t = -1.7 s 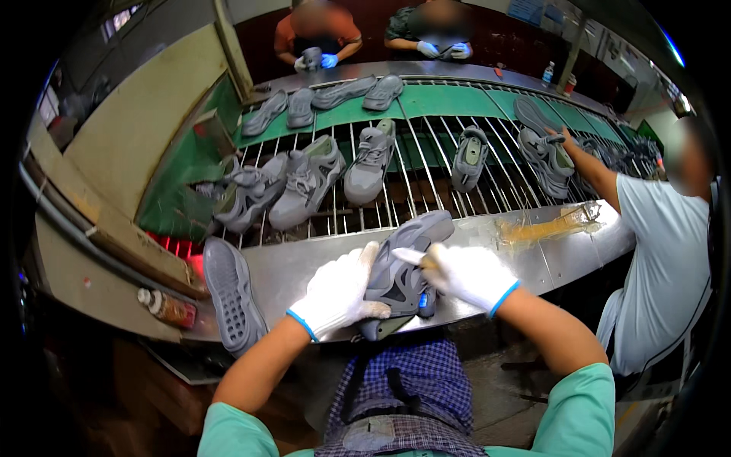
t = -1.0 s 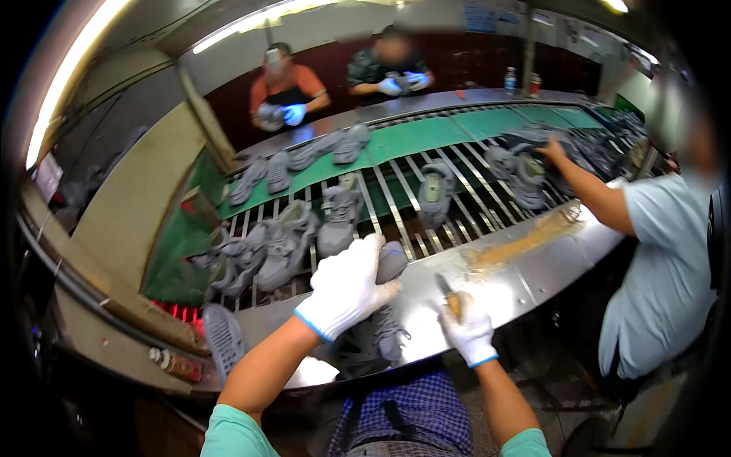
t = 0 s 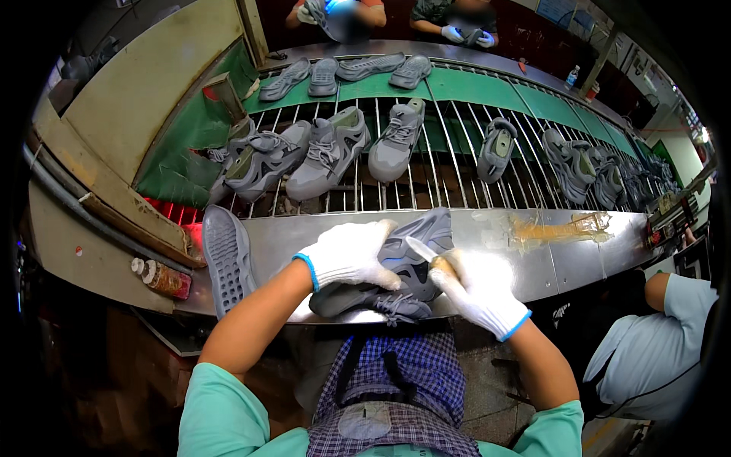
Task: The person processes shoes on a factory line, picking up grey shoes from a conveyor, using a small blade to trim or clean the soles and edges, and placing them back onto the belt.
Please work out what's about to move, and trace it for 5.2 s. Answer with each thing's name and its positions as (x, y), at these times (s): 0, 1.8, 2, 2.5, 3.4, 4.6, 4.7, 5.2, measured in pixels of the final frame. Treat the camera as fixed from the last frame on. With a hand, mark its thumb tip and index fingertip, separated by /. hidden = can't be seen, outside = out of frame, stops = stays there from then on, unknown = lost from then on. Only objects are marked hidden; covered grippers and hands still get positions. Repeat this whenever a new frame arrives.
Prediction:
grey sneaker with attached sole: (394, 272) (392, 253) (435, 248) (421, 298) (552, 159) stops
small knife with yellow handle: (435, 260) (518, 245) stops
grey laced shoe upper: (496, 150) (496, 150) (496, 150) (496, 150) (529, 151) (449, 342) (463, 337) (455, 378)
grey rubber sole with grid pattern: (228, 263) (228, 263) (228, 263) (228, 263) (228, 263) (298, 279) (343, 295) (436, 322)
left hand: (394, 287)/(387, 228) (356, 314)/(364, 277) (432, 315)/(434, 248) (416, 358)/(439, 326) (360, 292)/(354, 274) (286, 213)/(296, 205) (323, 228)/(336, 214) (443, 356)/(452, 297)
right hand: (434, 280)/(445, 271) (418, 315)/(433, 274) (490, 270)/(515, 226) (465, 304)/(446, 284) (519, 162)/(539, 161) (465, 323)/(432, 332) (477, 319)/(450, 325) (474, 352)/(441, 349)

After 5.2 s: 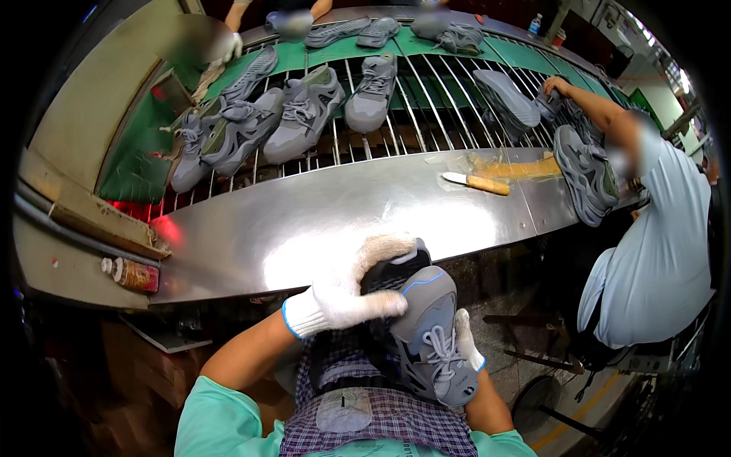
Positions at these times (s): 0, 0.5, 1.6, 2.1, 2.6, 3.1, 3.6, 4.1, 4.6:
grey laced shoe upper: (433, 337) (425, 340) (451, 331) (462, 355) (439, 335) (366, 314) (316, 338) (305, 329) (306, 330)
grey rubber sole with grid pattern: (394, 274) (388, 295) (402, 323) (404, 351) (414, 307) (342, 308) (369, 304) (374, 322) (373, 346)
left hand: (404, 311)/(405, 244) (404, 345)/(413, 264) (437, 289)/(472, 255) (447, 325)/(493, 290) (410, 335)/(408, 264) (322, 217)/(348, 204) (292, 248)/(309, 241) (295, 244)/(311, 240) (310, 235)/(314, 226)
right hand: (453, 307)/(418, 308) (440, 310)/(412, 311) (483, 315)/(449, 301) (484, 344)/(459, 323) (475, 312)/(443, 299) (397, 277)/(389, 277) (373, 330)/(365, 290) (358, 322)/(358, 264) (344, 299)/(346, 246)

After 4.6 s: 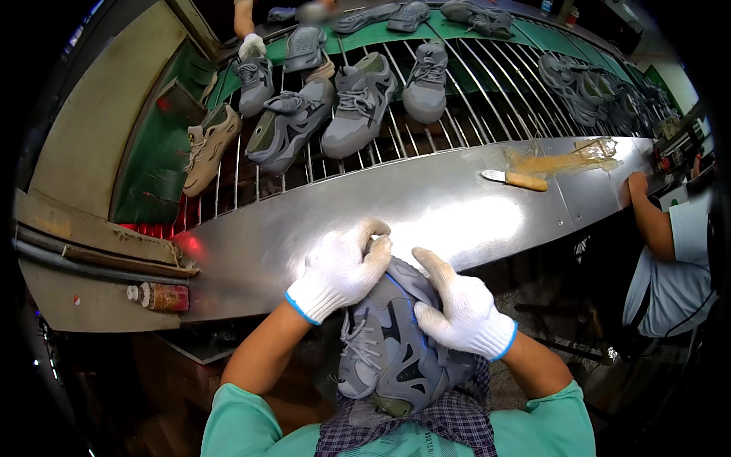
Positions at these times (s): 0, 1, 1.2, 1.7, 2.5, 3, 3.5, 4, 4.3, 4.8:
grey laced shoe upper: (391, 345) (396, 351) (390, 366) (402, 366) (421, 323) (385, 335) (422, 310) (420, 315) (419, 316) (412, 344)
grey rubber sole with grid pattern: (445, 348) (458, 348) (446, 368) hidden hidden (452, 355) (441, 367) (436, 360) (434, 360) (418, 388)
left hand: (381, 244)/(380, 233) (339, 242)/(358, 215) (314, 263)/(336, 233) (341, 258)/(376, 222) (421, 370)/(434, 299) (377, 304)/(381, 291) (445, 402)/(427, 351) (439, 387)/(414, 343) (434, 387)/(414, 339) (426, 303)/(425, 305)
right hand: (422, 308)/(420, 253) (382, 247)/(363, 219) (389, 290)/(370, 258) (401, 359)/(410, 259) (416, 342)/(407, 279) (483, 358)/(475, 354) (449, 403)/(454, 344) (447, 392)/(446, 330) (444, 391)/(445, 330) (427, 432)/(427, 385)

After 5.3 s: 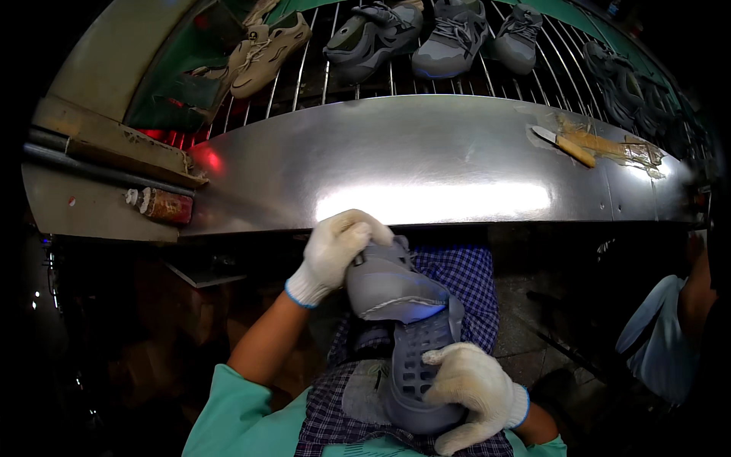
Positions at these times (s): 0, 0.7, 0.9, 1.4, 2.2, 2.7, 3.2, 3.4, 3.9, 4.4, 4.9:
grey laced shoe upper: (386, 286) (421, 344) (430, 342) (454, 319) (394, 259) (379, 270) (389, 275) (381, 271) (305, 301) (390, 312) (391, 348)
grey rubber sole with grid pattern: (421, 368) (469, 320) (476, 318) (500, 323) (489, 275) (484, 307) (481, 321) (447, 262) (327, 263) (440, 282) (479, 307)
left hand: (365, 228)/(381, 239) (393, 380)/(386, 365) (401, 397)/(405, 363) (440, 353)/(460, 292) (366, 175)/(391, 179) (346, 190)/(368, 195) (363, 203)/(370, 199) (351, 206)/(362, 197) (234, 277)/(248, 268) (394, 342)/(363, 299) (373, 390)/(361, 338)
right hand: (435, 453)/(431, 401) (478, 399)/(496, 385) (474, 383)/(479, 375) (510, 327)/(509, 319) (522, 184)/(513, 189) (553, 298)/(548, 306) (526, 324)/(521, 333) (551, 303)/(543, 285) (418, 321)/(407, 297) (432, 311)/(441, 229) (531, 273)/(523, 265)

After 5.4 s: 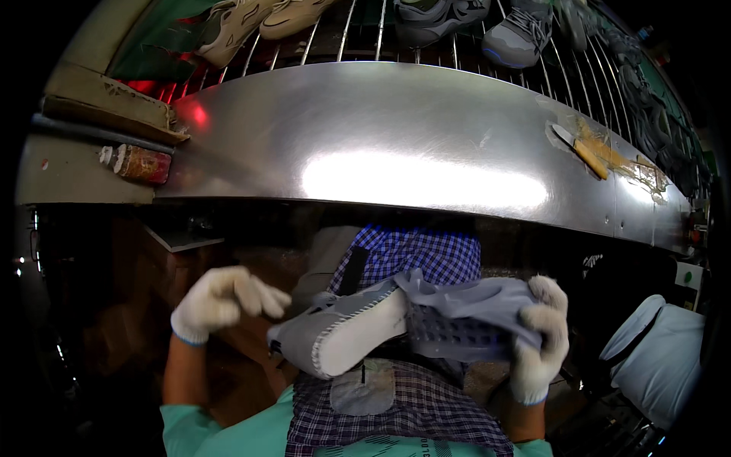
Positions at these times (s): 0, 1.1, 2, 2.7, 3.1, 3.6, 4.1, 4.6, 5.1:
grey laced shoe upper: (339, 328) (377, 356) (426, 297) (380, 268) (389, 258) (391, 240) (383, 241) (374, 268) (351, 241)
grey rubber sole with grid pattern: (471, 316) (478, 330) (554, 280) (447, 226) (462, 196) (475, 206) (467, 208) (458, 253) (458, 239)
left hand: (255, 321)/(271, 300) (448, 344)/(437, 286) (449, 153)/(472, 164) (417, 127)/(426, 132) (441, 126)/(435, 145) (433, 113)/(439, 135) (388, 127)/(394, 122) (368, 228)/(405, 215) (330, 235)/(399, 171)
right hand: (510, 334)/(517, 312) (527, 308)/(528, 295) (634, 333)/(645, 292) (448, 276)/(482, 225) (462, 227)/(476, 165) (491, 167)/(488, 149) (467, 200)/(487, 154) (457, 240)/(488, 181) (469, 247)/(513, 169)

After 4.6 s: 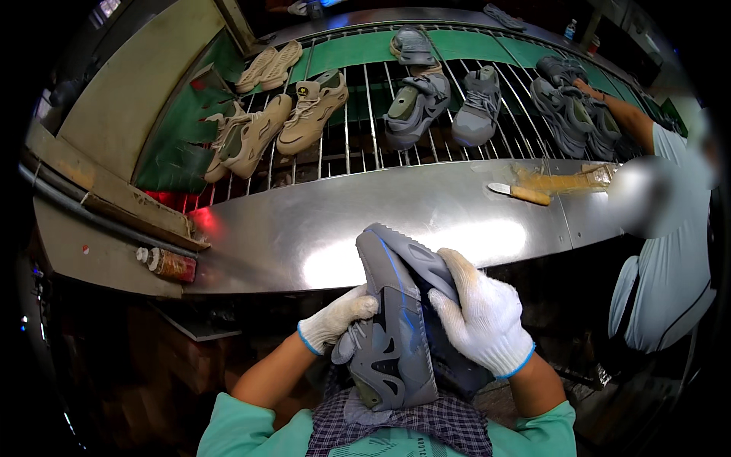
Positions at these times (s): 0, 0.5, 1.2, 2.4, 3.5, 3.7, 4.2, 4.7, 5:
grey laced shoe upper: (386, 329) (367, 311) (363, 336) (371, 356) (329, 353) (345, 395) (354, 404) (360, 406) (365, 401)
grey rubber sole with grid pattern: (440, 303) (433, 292) (434, 283) (442, 230) (389, 339) (382, 366) (401, 366) (421, 345) (464, 363)
left hand: (377, 300)/(402, 288) (354, 307)/(391, 257) (352, 347)/(386, 281) (349, 390)/(404, 324) (319, 384)/(369, 334) (326, 413)/(364, 373) (337, 424)/(367, 378) (341, 425)/(363, 379) (346, 425)/(363, 375)
right hand: (437, 295)/(449, 251) (441, 296)/(455, 243) (470, 282)/(462, 240) (455, 183)/(434, 159) (416, 369)/(402, 331) (410, 394)/(388, 354) (385, 391)/(392, 378) (423, 419)/(406, 401) (427, 421)/(424, 399)

